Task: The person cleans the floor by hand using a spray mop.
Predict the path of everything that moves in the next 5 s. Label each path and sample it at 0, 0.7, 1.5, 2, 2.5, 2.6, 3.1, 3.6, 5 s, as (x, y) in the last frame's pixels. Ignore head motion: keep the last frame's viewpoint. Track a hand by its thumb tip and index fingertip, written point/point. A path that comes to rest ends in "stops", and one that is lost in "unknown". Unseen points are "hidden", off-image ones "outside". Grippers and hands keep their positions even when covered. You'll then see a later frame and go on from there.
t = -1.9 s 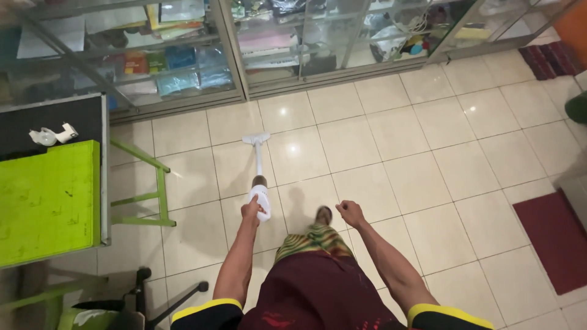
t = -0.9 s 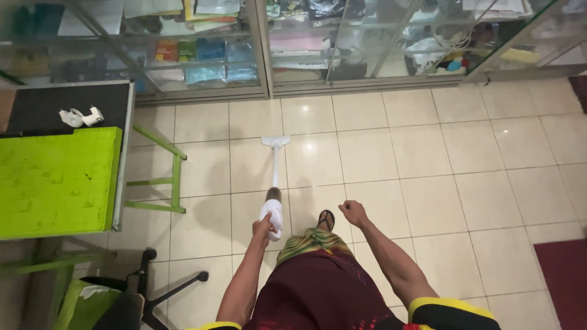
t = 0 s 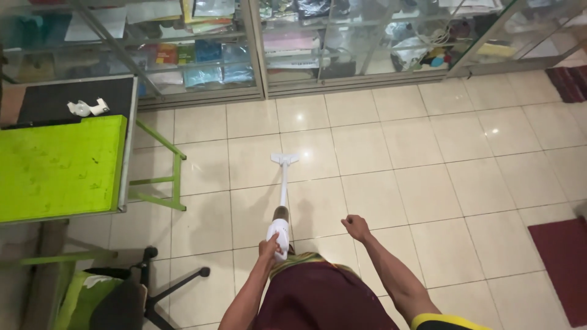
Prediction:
white stick-style spray mop: (283, 206) (301, 214) (304, 196) (309, 181) (307, 164) (307, 162) (309, 149) (305, 142) (311, 188)
left hand: (280, 227)/(280, 241) (302, 234)/(303, 248) (305, 214)/(307, 227) (311, 198)/(313, 213) (307, 180)/(309, 191) (308, 177)/(309, 188) (310, 160)/(311, 170) (307, 152)/(308, 161) (312, 200)/(314, 212)
right hand: (338, 217)/(344, 222) (376, 243)/(381, 250) (392, 244)/(398, 252) (390, 222)/(395, 230) (389, 213)/(394, 221) (388, 211)/(394, 218) (386, 200)/(391, 206) (391, 207)/(396, 214) (397, 238)/(402, 243)

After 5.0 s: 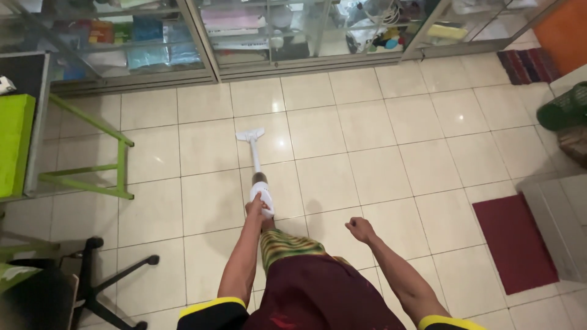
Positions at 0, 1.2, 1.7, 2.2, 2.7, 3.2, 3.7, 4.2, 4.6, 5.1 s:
white stick-style spray mop: (259, 173) (240, 228) (233, 227) (250, 210) (266, 190) (277, 173) (283, 163) (276, 146) (270, 138) (272, 129)
left hand: (260, 186)/(262, 198) (236, 251)/(234, 264) (226, 250)/(225, 262) (246, 230)/(245, 244) (261, 207)/(261, 221) (275, 188)/(275, 201) (281, 177)/(283, 189) (275, 158)/(277, 170) (269, 149)/(270, 161) (272, 138)/(273, 150)
right hand: (342, 221)/(347, 225) (300, 243)/(306, 245) (293, 250)/(300, 253) (315, 240)/(321, 244) (336, 229)/(342, 233) (354, 214)/(360, 219) (358, 205)/(363, 210) (350, 186)/(354, 191) (341, 182)/(346, 188) (344, 188)/(349, 194)

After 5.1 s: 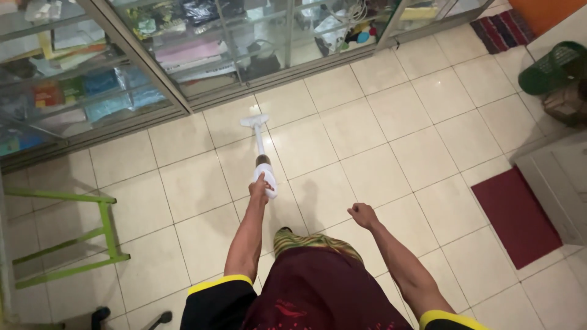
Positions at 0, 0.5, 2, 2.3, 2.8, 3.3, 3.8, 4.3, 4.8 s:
white stick-style spray mop: (262, 157) (287, 168) (299, 230) (297, 233) (306, 209) (314, 180) (321, 162) (320, 145) (312, 125)
left hand: (264, 166)/(266, 178) (290, 180)/(292, 192) (301, 252)/(304, 265) (297, 254)/(299, 267) (305, 228)/(307, 240) (313, 195)/(316, 207) (319, 178)/(321, 189) (316, 161)/(318, 172) (309, 138)/(310, 148)
right hand: (344, 207)/(350, 211) (368, 208)/(374, 213) (364, 248)/(370, 250) (365, 256)/(372, 258) (376, 238)/(382, 241) (392, 209)/(397, 213) (400, 191)/(405, 197) (398, 174)/(402, 181) (388, 161)/(393, 169)

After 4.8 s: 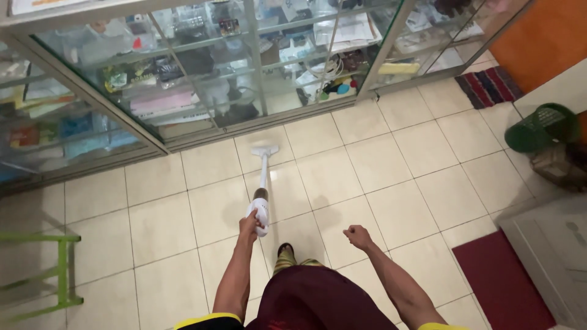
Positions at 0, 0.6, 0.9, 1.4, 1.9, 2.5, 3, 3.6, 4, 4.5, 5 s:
white stick-style spray mop: (261, 190) (261, 178) (273, 187) (296, 208) (310, 226) (309, 259) (299, 285) (307, 259) (315, 231) (318, 203) (320, 182)
left hand: (258, 203)/(259, 213) (260, 189)/(262, 199) (272, 200)/(274, 209) (296, 220)/(300, 231) (309, 242)/(312, 255) (307, 279)/(308, 293) (297, 321)/(298, 328) (305, 291)/(307, 297) (314, 255)/(315, 260) (320, 221)/(322, 228) (324, 196)/(325, 202)
right hand: (339, 228)/(345, 235) (335, 231)/(340, 238) (351, 237)/(356, 244) (377, 247)/(383, 253) (382, 258)/(390, 264) (373, 273)/(380, 280) (365, 290)/(373, 297) (376, 276)/(383, 283) (393, 258)/(399, 265) (394, 243)/(402, 248) (369, 213)/(376, 216)

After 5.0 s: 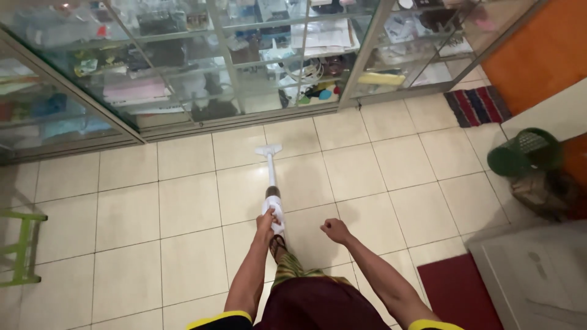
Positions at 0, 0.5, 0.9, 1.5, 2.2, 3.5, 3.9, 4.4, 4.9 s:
white stick-style spray mop: (272, 188) (284, 177) (289, 175) (319, 199) (332, 218) (285, 234) (294, 221) (316, 198) (323, 179)
left hand: (274, 203)/(276, 209) (283, 185)/(293, 195) (295, 182)/(304, 201) (283, 227)/(287, 232) (284, 250)/(288, 254) (230, 294)/(236, 297) (244, 275)/(250, 278) (262, 266)/(266, 268) (263, 264)/(268, 267)
right hand: (316, 224)/(324, 228) (289, 203)/(292, 197) (288, 199)/(293, 201) (333, 226)/(339, 221) (346, 247)/(351, 243) (271, 259)/(276, 265) (280, 242)/(284, 248) (308, 219)/(313, 225) (319, 199)/(325, 205)

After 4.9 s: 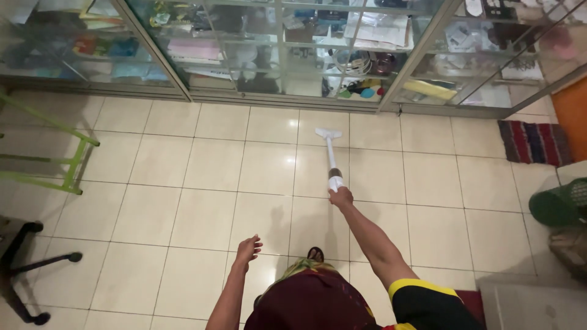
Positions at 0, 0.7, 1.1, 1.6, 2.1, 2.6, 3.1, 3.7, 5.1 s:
white stick-style spray mop: (334, 169) (335, 163) (340, 177) (348, 192) (343, 214) (327, 229) (322, 216) (343, 201) (370, 162)
left hand: (258, 232)/(263, 237) (259, 225)/(263, 230) (271, 226)/(266, 228) (277, 242)/(269, 237) (273, 261)/(265, 255) (266, 266)/(261, 261) (267, 262)/(261, 257) (275, 254)/(267, 251) (302, 235)/(293, 234)
right hand: (326, 186)/(331, 194) (331, 181)/(338, 188) (338, 199)/(343, 206) (349, 214)/(354, 220) (341, 240)/(348, 247) (317, 252)/(321, 258) (304, 231)/(304, 237) (328, 217)/(329, 225) (367, 181)/(371, 186)

